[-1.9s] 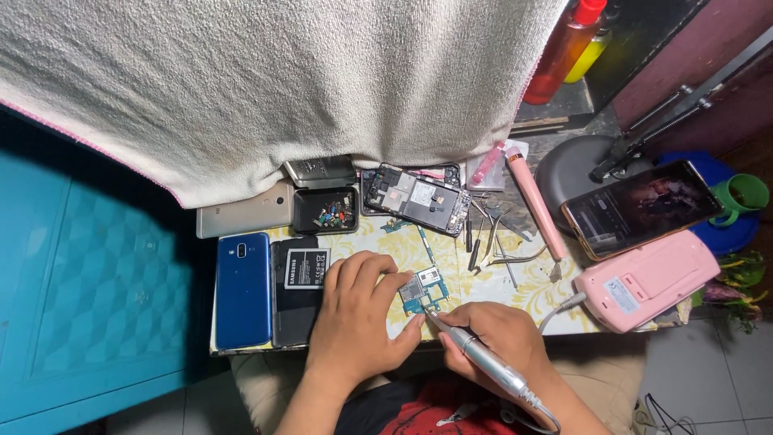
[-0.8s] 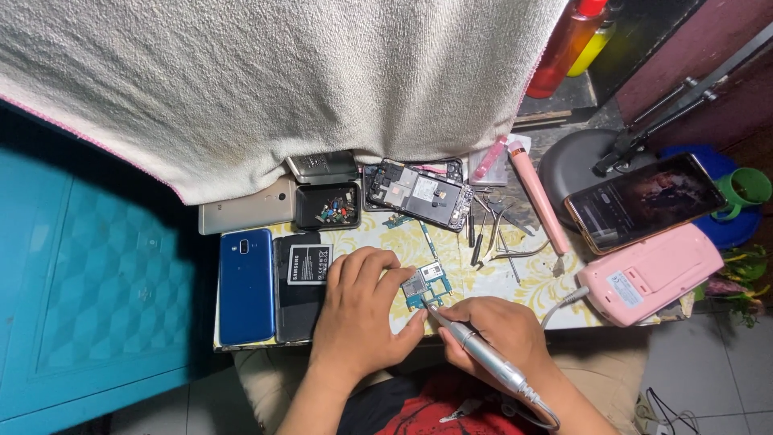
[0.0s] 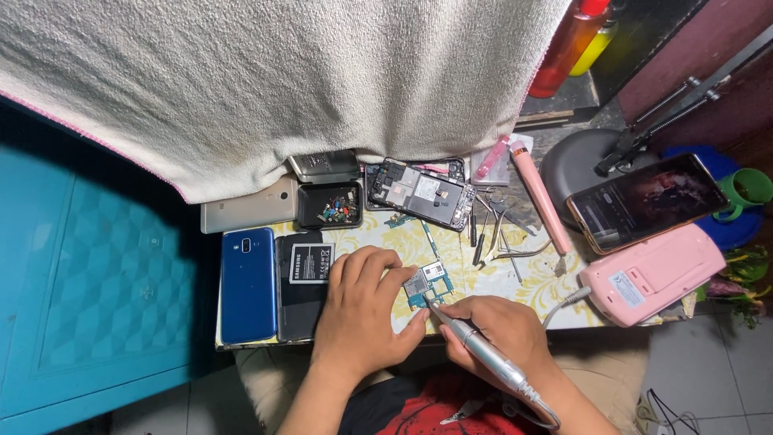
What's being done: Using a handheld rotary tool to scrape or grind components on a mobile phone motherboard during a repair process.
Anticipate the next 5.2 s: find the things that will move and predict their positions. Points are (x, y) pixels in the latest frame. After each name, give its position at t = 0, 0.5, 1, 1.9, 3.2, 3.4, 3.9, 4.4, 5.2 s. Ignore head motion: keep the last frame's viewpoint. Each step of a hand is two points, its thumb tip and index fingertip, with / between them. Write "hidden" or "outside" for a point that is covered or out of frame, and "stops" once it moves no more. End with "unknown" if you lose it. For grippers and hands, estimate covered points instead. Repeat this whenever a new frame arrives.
silver rotary tool handpiece: (486, 353) (485, 354) (483, 353) (486, 356) (488, 355) (487, 356) (475, 365) stops
left hand: (425, 314)/(412, 272) (425, 314)/(412, 273) (410, 313)/(412, 271) stops

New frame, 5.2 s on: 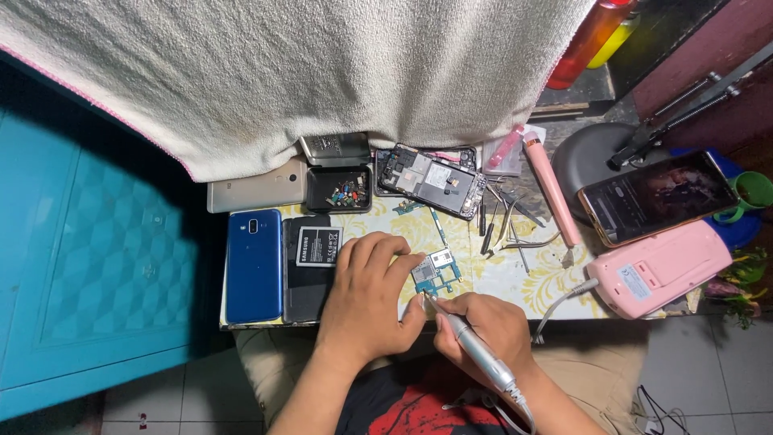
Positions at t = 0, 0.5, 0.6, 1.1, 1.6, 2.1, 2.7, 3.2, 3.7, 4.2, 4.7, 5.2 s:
silver rotary tool handpiece: (479, 353) (482, 353) (485, 352) (522, 355) (535, 336) (514, 284) (507, 274) (501, 276) (501, 276) (482, 344) (478, 334) (482, 334)
blue phone motherboard: (435, 269) (434, 270) (434, 269) (444, 267) (443, 257) (416, 258) stops
left hand: (418, 301)/(421, 258) (419, 301)/(420, 258) (421, 302)/(420, 253) (430, 285)/(450, 246) (446, 283)/(440, 234) (416, 280)/(411, 235) (408, 281)/(407, 234) (409, 281)/(408, 233) stops
right hand: (442, 317)/(448, 307) (444, 317)/(448, 307) (447, 318)/(451, 306) (475, 322)/(475, 310) (485, 310)/(488, 301) (458, 270)/(462, 275) (446, 265)/(454, 278) (444, 269)/(452, 278) (446, 268)/(454, 276) (443, 311)/(456, 301) (440, 298)/(450, 289) (443, 298)/(456, 289)

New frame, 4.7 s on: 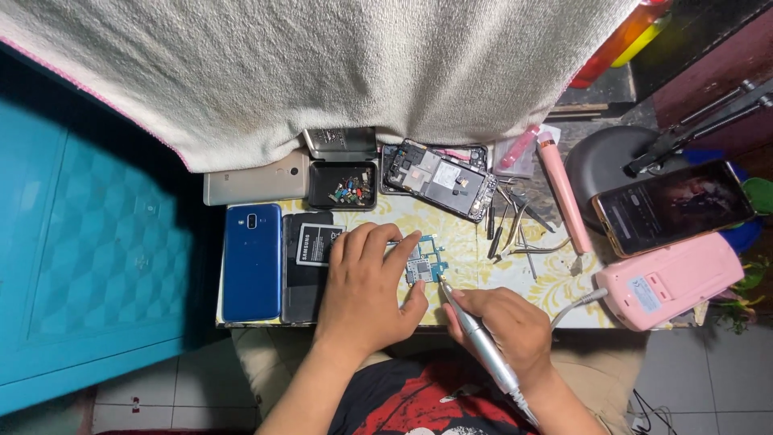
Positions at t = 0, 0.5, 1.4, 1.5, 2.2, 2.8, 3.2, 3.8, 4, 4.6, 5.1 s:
silver rotary tool handpiece: (484, 346) (487, 345) (491, 342) (493, 342) (502, 345) (500, 343) (498, 341) (500, 346) (496, 345) (493, 338) (484, 336)
right hand: (446, 306)/(457, 298) (448, 305)/(462, 297) (452, 306)/(465, 298) (453, 308)/(465, 300) (461, 311)/(474, 304) (456, 308)/(470, 301) (457, 306)/(470, 298) (454, 309)/(467, 304) (450, 308)/(463, 305) (452, 301)/(461, 293) (443, 300)/(456, 291)

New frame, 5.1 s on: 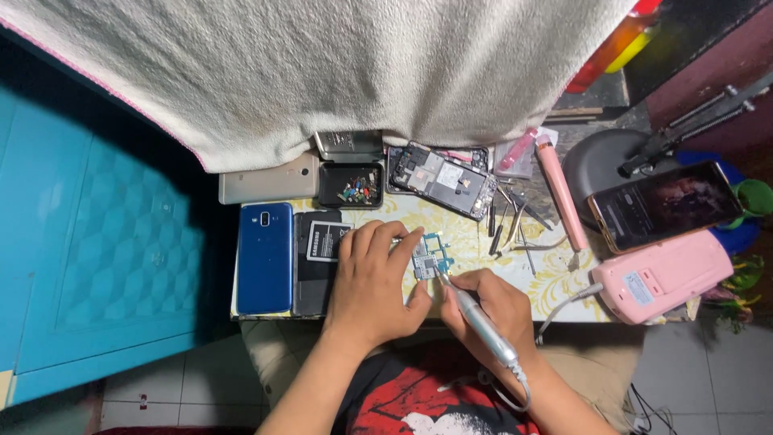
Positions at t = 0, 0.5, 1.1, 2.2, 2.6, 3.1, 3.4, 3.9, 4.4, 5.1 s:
silver rotary tool handpiece: (484, 326) (484, 319) (484, 319) (482, 316) (480, 316) (475, 314) (473, 314) (474, 314) (483, 321) (485, 322)

